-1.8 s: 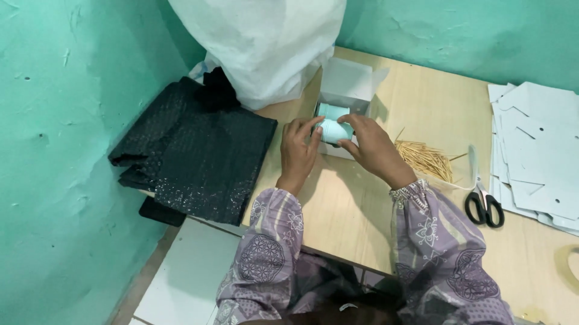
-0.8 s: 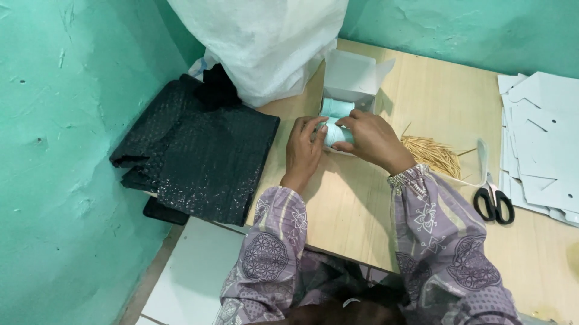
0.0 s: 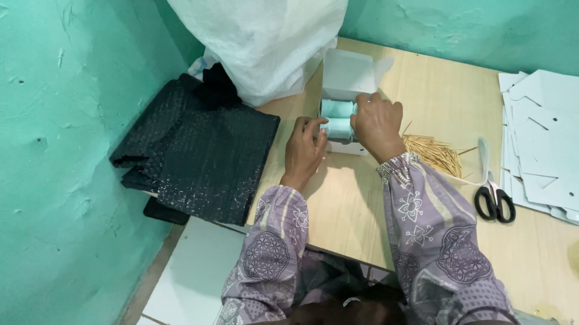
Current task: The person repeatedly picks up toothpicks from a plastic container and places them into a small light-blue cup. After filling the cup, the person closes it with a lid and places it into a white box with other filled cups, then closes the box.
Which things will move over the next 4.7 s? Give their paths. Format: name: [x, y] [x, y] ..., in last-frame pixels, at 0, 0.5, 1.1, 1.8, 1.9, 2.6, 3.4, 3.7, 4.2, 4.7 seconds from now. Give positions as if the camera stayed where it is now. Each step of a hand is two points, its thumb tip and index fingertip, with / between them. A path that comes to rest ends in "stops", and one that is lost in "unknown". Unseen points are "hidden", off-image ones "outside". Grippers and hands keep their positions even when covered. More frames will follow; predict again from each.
small light-blue lidded cup: [350, 130] [356, 127] [358, 126] [392, 220] [416, 237] [479, 230] [498, 217] stops
white cardboard box with hinged lid: [346, 120] [346, 120] [346, 121] [370, 212] [394, 227] [452, 217] [461, 205] [449, 201] [455, 201] [453, 199]
left hand: [321, 129]/[325, 121] [322, 127]/[315, 107] [323, 122]/[314, 106] [342, 235]/[330, 202] [362, 249]/[353, 213] [421, 224]/[412, 191] [429, 163]/[403, 135] [441, 131]/[425, 117] [410, 180]/[430, 136] [409, 179]/[432, 144]
right hand: [356, 117]/[364, 106] [360, 127]/[360, 118] [364, 107]/[380, 97] [393, 222]/[407, 186] [417, 242]/[433, 203] [472, 225]/[488, 199] [536, 176]/[539, 160] [522, 153]/[518, 136] [505, 207]/[511, 181] [495, 217]/[508, 176]

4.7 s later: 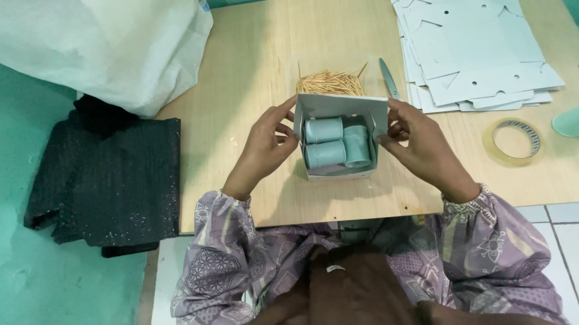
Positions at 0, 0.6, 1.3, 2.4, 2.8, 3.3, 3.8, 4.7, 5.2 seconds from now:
white cardboard box with hinged lid: [339, 141] [340, 140] [342, 140] [343, 145] [344, 146] [346, 148] [345, 145] [345, 151] [346, 151]
left hand: [292, 138]/[297, 96] [296, 148]/[305, 105] [304, 154]/[308, 128] [310, 165]/[315, 142] [316, 165]/[321, 144] [320, 167]/[322, 142] [322, 167]/[325, 149] [320, 166]/[327, 146] [366, 186]/[378, 151]
right hand: [381, 144]/[379, 99] [382, 144]/[377, 103] [383, 150]/[369, 125] [383, 151]/[366, 129] [382, 153]/[370, 129] [387, 154]/[375, 135] [382, 159]/[378, 121] [385, 157]/[379, 128] [370, 188]/[386, 137]

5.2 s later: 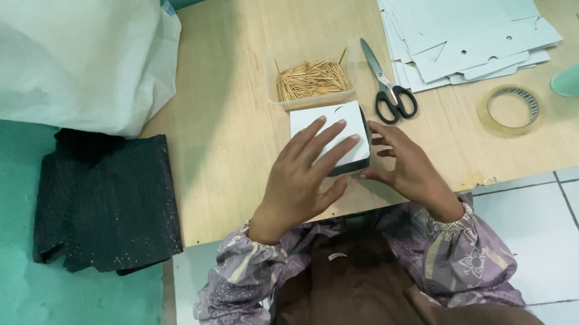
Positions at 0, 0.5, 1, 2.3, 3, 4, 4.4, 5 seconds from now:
left hand: [352, 177]/[358, 140] [343, 143]/[367, 134] [321, 146]/[294, 99] [360, 163]/[364, 144] [359, 169]/[353, 140] [357, 168]/[352, 142] [336, 175]/[329, 168] [285, 150]/[285, 127]
right hand: [359, 176]/[370, 119] [381, 148]/[373, 121] [372, 131]/[357, 96] [376, 122]/[357, 94] [372, 141]/[356, 115] [375, 145]/[362, 115] [366, 148]/[358, 120] [368, 154]/[357, 125]

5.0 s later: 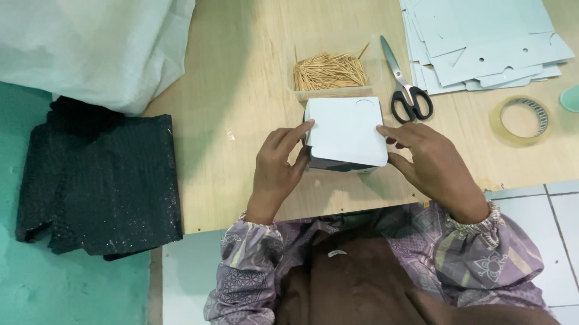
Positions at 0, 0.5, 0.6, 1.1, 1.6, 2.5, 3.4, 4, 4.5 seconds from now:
left hand: [304, 146]/[311, 123] [305, 152]/[312, 130] [306, 154]/[313, 129] [313, 151]/[310, 114] [300, 144]/[305, 113] [301, 139]/[314, 104] [323, 171]/[322, 130] [322, 165]/[331, 150] [328, 172]/[332, 154]
right hand: [387, 157]/[380, 127] [387, 160]/[381, 127] [375, 174]/[373, 129] [358, 162]/[329, 128] [358, 120]/[327, 100] [388, 141]/[384, 92] [372, 182]/[373, 136] [368, 165]/[358, 151] [365, 171]/[357, 155]

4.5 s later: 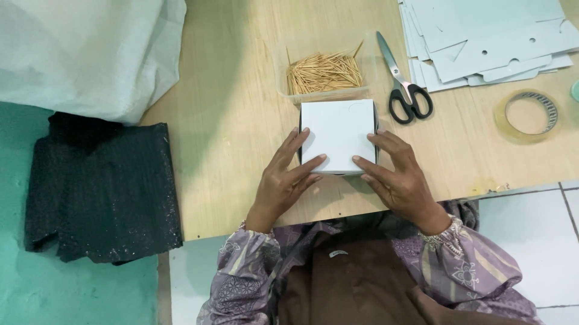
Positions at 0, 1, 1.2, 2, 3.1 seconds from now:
white cardboard box with hinged lid: [337, 138] [337, 143] [336, 145] [215, 140] [187, 80]
left hand: [324, 176]/[327, 158] [311, 150]/[294, 117] [338, 177]/[287, 125] [227, 167]/[172, 141] [192, 123]/[159, 111]
right hand: [361, 174]/[353, 158] [357, 151]/[376, 110] [345, 165]/[378, 112] [224, 171]/[228, 105] [279, 141]/[276, 124]

